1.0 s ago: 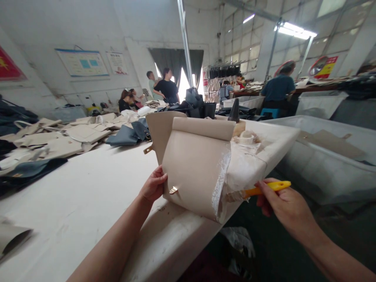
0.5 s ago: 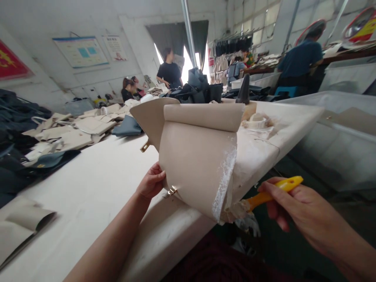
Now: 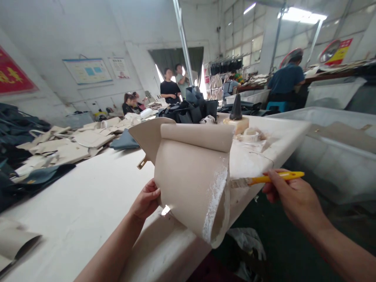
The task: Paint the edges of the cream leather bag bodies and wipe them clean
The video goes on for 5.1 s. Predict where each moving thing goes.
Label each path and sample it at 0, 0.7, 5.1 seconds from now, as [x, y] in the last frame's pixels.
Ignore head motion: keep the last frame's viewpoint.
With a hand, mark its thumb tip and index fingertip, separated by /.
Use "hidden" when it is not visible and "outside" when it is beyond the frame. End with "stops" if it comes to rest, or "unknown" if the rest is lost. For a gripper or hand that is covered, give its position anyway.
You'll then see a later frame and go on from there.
cream leather bag body: [189, 176] [188, 181] [201, 160]
yellow-handled brush: [266, 179] [249, 162] hidden
left hand: [161, 192]/[163, 183] [164, 189]/[164, 181] [191, 170]/[191, 163]
right hand: [266, 169]/[264, 179] [250, 155]/[251, 164] unknown

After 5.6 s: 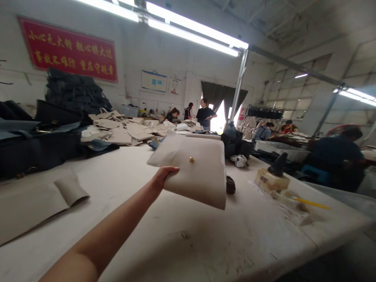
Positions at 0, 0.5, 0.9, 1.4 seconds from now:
cream leather bag body: [211, 204] [184, 208] [165, 210] [166, 211]
dark stained wiping rag: [230, 186] [230, 186] [217, 175] [195, 201]

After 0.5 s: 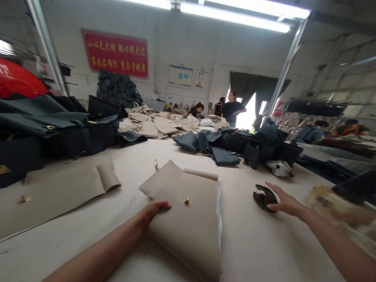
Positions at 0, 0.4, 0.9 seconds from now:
cream leather bag body: [211, 219] [188, 216] [190, 218]
dark stained wiping rag: [264, 199] [248, 183] [221, 210]
right hand: [269, 204]/[263, 186] [245, 182]/[241, 176] [221, 210]/[215, 207]

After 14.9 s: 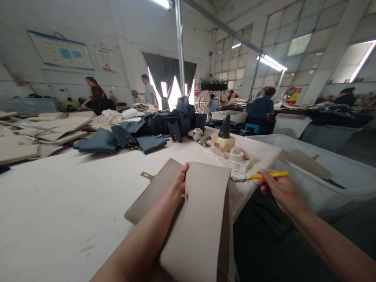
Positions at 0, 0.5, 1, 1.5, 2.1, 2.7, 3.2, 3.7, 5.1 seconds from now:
yellow-handled brush: [260, 176] [250, 179] [253, 187] [262, 220] [260, 203] [267, 229] [269, 231] [270, 243] [268, 159]
right hand: [258, 170]/[258, 176] [243, 170]/[251, 188] [249, 179]/[255, 200] [258, 204]/[265, 231] [257, 193]/[262, 215] [268, 216]/[267, 236] [267, 219]/[265, 232] [273, 233]/[269, 250] [268, 156]/[267, 159]

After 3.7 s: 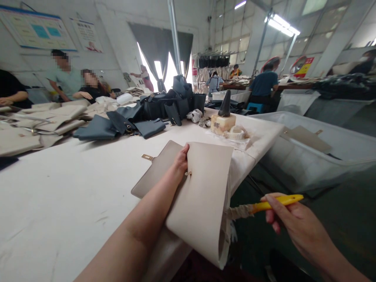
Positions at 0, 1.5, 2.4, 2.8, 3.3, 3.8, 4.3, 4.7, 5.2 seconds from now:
cream leather bag body: [196, 196] [199, 195] [196, 195] [197, 195] [197, 195] [204, 165] [200, 176] [200, 178] [200, 180]
yellow-handled brush: [264, 206] [268, 134] [253, 157] [260, 176] [278, 195] [289, 177] [270, 178] [263, 165] [276, 190]
left hand: [189, 144]/[196, 145] [188, 144]/[194, 145] [189, 144]/[195, 145] [188, 144]/[195, 145] [188, 140]/[195, 141] [181, 127]/[186, 124] [181, 137]/[186, 135] [183, 139]/[184, 136] [184, 140]/[187, 137]
right hand: [267, 197]/[263, 212] [269, 131]/[268, 134] [250, 150]/[251, 157] [260, 165]/[258, 173] [283, 185]/[276, 190] [297, 170]/[286, 173] [271, 168]/[268, 186] [260, 158]/[260, 174] [276, 177]/[277, 206]

